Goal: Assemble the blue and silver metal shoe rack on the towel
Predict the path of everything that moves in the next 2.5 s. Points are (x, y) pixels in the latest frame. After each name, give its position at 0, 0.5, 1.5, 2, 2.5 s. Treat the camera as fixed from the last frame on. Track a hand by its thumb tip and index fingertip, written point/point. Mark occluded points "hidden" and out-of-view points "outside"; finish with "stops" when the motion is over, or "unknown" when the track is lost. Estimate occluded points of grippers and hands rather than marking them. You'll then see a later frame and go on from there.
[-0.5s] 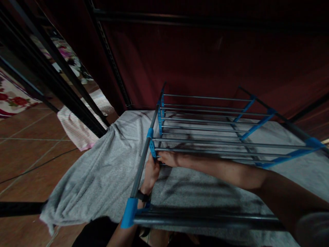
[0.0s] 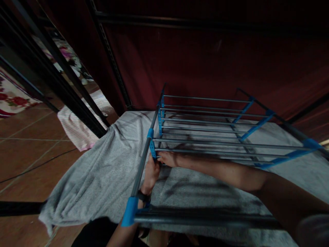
blue and silver metal shoe rack: (215, 150) (215, 150) (214, 150) (204, 151) (204, 148)
right hand: (159, 160)/(154, 157) (162, 159)/(160, 155) (161, 160)/(158, 159) (175, 167)/(169, 154) (233, 174)/(221, 166)

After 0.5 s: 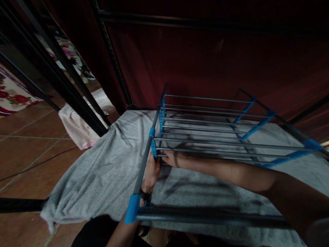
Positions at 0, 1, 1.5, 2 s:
blue and silver metal shoe rack: (216, 150) (215, 150) (204, 150) (205, 147)
right hand: (162, 158)/(161, 154) (162, 159)/(158, 158) (176, 166)/(170, 153) (233, 174)/(222, 166)

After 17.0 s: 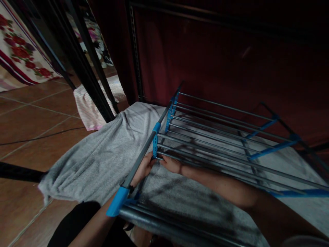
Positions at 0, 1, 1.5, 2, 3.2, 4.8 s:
left hand: (156, 160)/(160, 154) (156, 159)/(157, 161) (156, 159)/(158, 159) (157, 157)/(157, 156) (157, 157)/(155, 157) unknown
right hand: (161, 161)/(158, 158) (166, 161)/(165, 164) (166, 160)/(167, 166) (173, 165)/(173, 166) (201, 194)/(189, 183) unknown

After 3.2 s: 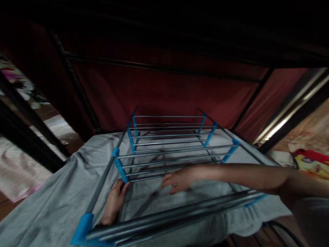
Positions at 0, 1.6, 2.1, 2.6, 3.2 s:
blue and silver metal shoe rack: (172, 159) hidden hidden (178, 164) (183, 169)

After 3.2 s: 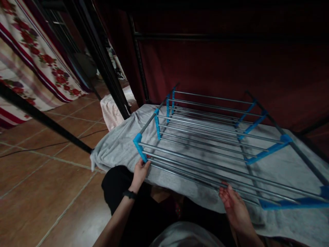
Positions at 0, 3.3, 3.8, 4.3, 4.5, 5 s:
blue and silver metal shoe rack: (203, 144) (201, 136) (200, 136) (202, 139) stops
right hand: (229, 189)/(226, 186) (262, 199)/(259, 199) (258, 211)/(260, 208) (229, 198)/(225, 194) (229, 201)/(226, 196) (224, 197)/(224, 189)

